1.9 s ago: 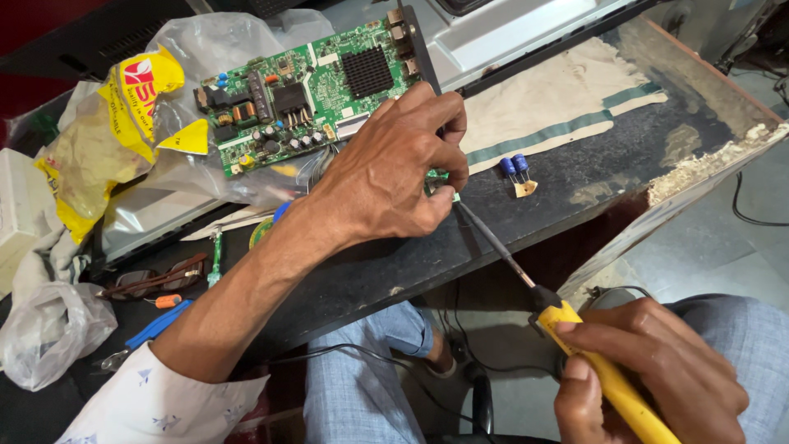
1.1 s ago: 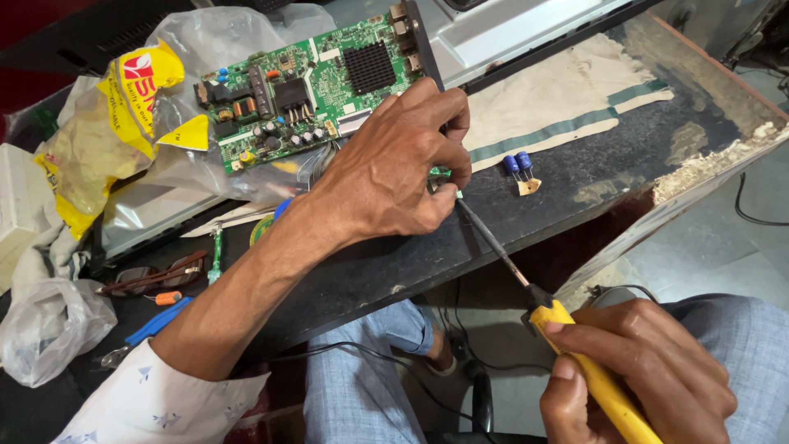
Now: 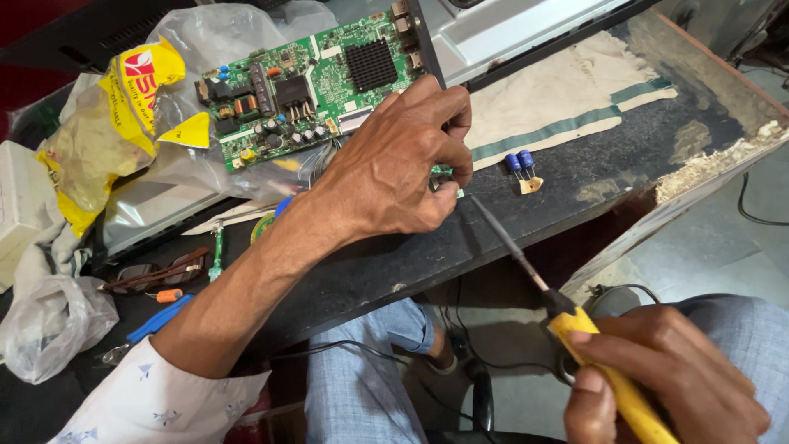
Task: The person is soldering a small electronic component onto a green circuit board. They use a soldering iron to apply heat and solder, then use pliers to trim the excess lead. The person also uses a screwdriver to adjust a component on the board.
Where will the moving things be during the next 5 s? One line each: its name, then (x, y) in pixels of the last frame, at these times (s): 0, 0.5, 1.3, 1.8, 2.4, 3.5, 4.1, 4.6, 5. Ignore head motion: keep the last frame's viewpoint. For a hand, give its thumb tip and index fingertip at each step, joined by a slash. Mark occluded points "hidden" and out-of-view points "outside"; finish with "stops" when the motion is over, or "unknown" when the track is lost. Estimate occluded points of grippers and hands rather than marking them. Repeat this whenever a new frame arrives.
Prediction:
yellow soldering iron: (572, 327) (557, 317) (556, 315) (572, 320) (555, 312) (579, 319) (594, 315) (603, 319) (604, 320)
left hand: (439, 191)/(449, 189) (440, 191)/(449, 185) (443, 193)/(450, 188) (438, 195)/(446, 188) (443, 192)/(449, 185) (440, 193)/(447, 186) (439, 187)/(468, 146) (443, 213)/(460, 181) (446, 212)/(465, 182)
right hand: (579, 335)/(584, 323) (571, 338)/(571, 318) (567, 325)/(573, 314) (586, 329)/(588, 321) (570, 325)/(570, 311) (598, 326)/(603, 317) (609, 327)/(614, 311) (623, 332)/(625, 317) (624, 331)/(628, 318)

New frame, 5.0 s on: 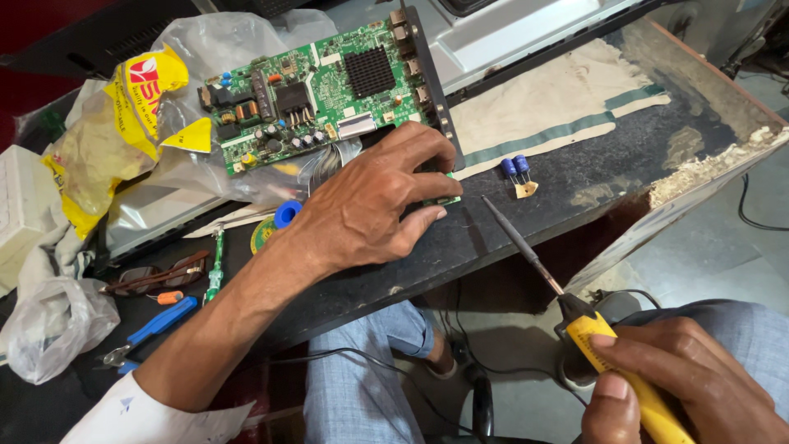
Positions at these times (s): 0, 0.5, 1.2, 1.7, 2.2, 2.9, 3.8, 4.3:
yellow soldering iron: (589, 332) (595, 333) (605, 332) (614, 336) (610, 335) (621, 330) (615, 336) (622, 340)
left hand: (437, 222)/(455, 193) (444, 191)/(442, 183) (458, 191)/(450, 185) (447, 189)/(449, 192) (455, 195)/(453, 193) (394, 226)/(403, 208) (388, 252)/(401, 228) (425, 204)/(433, 171)
right hand: (609, 343)/(613, 331) (618, 346)/(620, 330) (628, 343)/(629, 330) (639, 348)/(641, 334) (635, 346)/(636, 333) (644, 355)/(636, 331) (653, 366)/(648, 343) (651, 358)/(653, 331)

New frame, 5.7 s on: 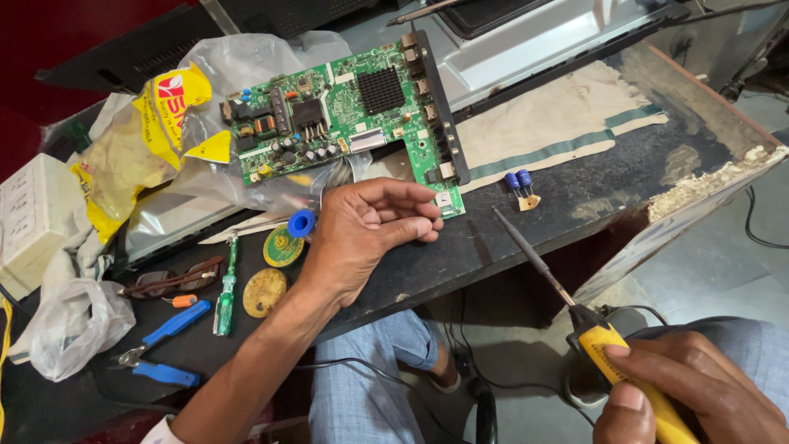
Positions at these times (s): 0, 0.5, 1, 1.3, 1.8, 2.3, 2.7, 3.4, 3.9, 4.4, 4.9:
yellow soldering iron: (600, 342) (597, 342) (598, 342) (600, 341) (451, 328) outside outside outside outside stops
blue-handled cutting pliers: (162, 350) (162, 350) (162, 350) (162, 350) (162, 350) (162, 350) (162, 350) (162, 350) (162, 350) (121, 366) (150, 324)
left hand: (425, 225)/(430, 195) (426, 228)/(430, 197) (429, 224)/(434, 195) (430, 216)/(437, 187) (47, 357)/(44, 331) outside outside outside outside outside outside
right hand: (630, 359)/(631, 339) (627, 359)/(627, 337) (631, 355)/(627, 339) (628, 361)/(621, 346) (431, 321)/(426, 298) outside outside outside (36, 436)/outside (16, 441)/outside (58, 403)/(14, 322)

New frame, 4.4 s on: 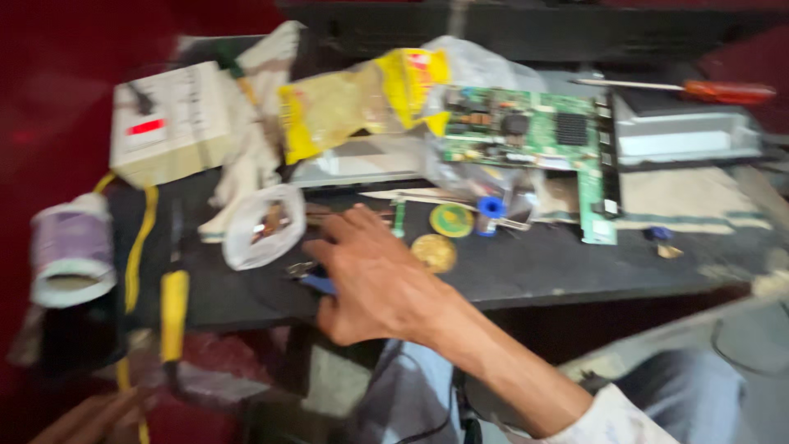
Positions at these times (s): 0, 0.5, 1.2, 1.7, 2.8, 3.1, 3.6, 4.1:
blue-handled cutting pliers: (318, 279) (386, 251) (694, 248) (669, 242) (657, 238) stops
left hand: (99, 383)/(100, 370) (182, 354)/(180, 341) (608, 233)/(637, 217) (614, 223)/(644, 213) stops
right hand: (336, 305)/(318, 255) (449, 282)/(420, 210) (741, 270)/(705, 223) (730, 252)/(681, 213) (717, 247)/(673, 212) (710, 248)/(672, 214) (716, 246)/(674, 216) (708, 246)/(670, 215)

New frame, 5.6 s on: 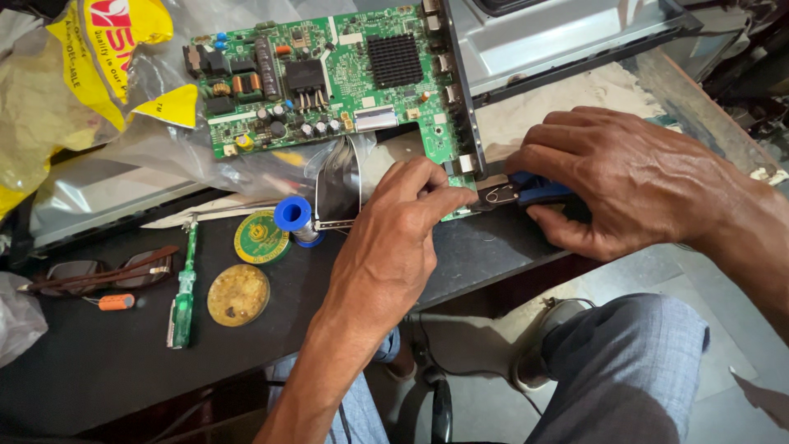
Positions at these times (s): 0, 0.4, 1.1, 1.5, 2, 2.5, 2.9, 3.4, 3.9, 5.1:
right hand: (542, 217)/(517, 172) (548, 214)/(515, 170) (551, 215)/(514, 171) (550, 215)/(514, 171) (552, 214)/(517, 168) (550, 215)/(517, 171) (551, 216)/(519, 169) (553, 215)/(519, 170) (532, 224)/(520, 172) (522, 226)/(531, 175)

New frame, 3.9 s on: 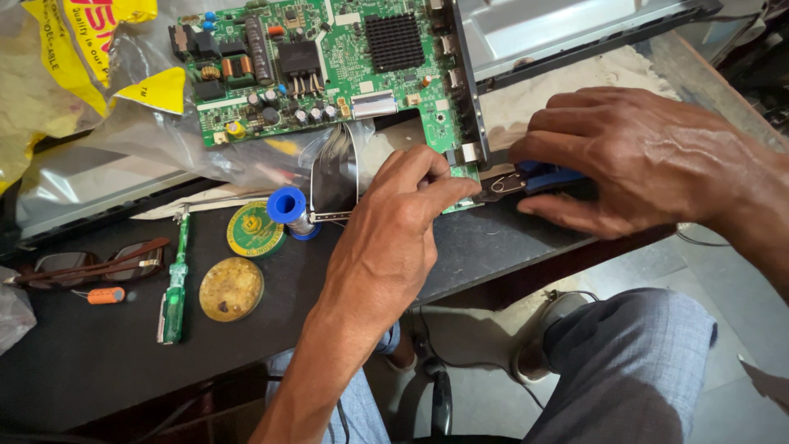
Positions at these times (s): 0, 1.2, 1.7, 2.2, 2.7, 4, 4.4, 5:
blue-handled cutting pliers: (536, 178) (539, 179) (549, 172) (651, 153) (671, 163) (717, 151) stops
tiny electronic component: (478, 192) hidden hidden hidden hidden hidden hidden (495, 201)
left hand: (425, 209)/(474, 183) (439, 199)/(479, 177) (432, 197)/(483, 165) (443, 196)/(484, 167) (434, 267)/(481, 239) (485, 203)/(491, 157) (486, 209)/(485, 162) (481, 200)/(477, 155)
right hand: (538, 213)/(527, 158) (528, 215)/(538, 161) (537, 206)/(547, 154) (625, 186)/(636, 125) (651, 191)/(661, 130) unknown

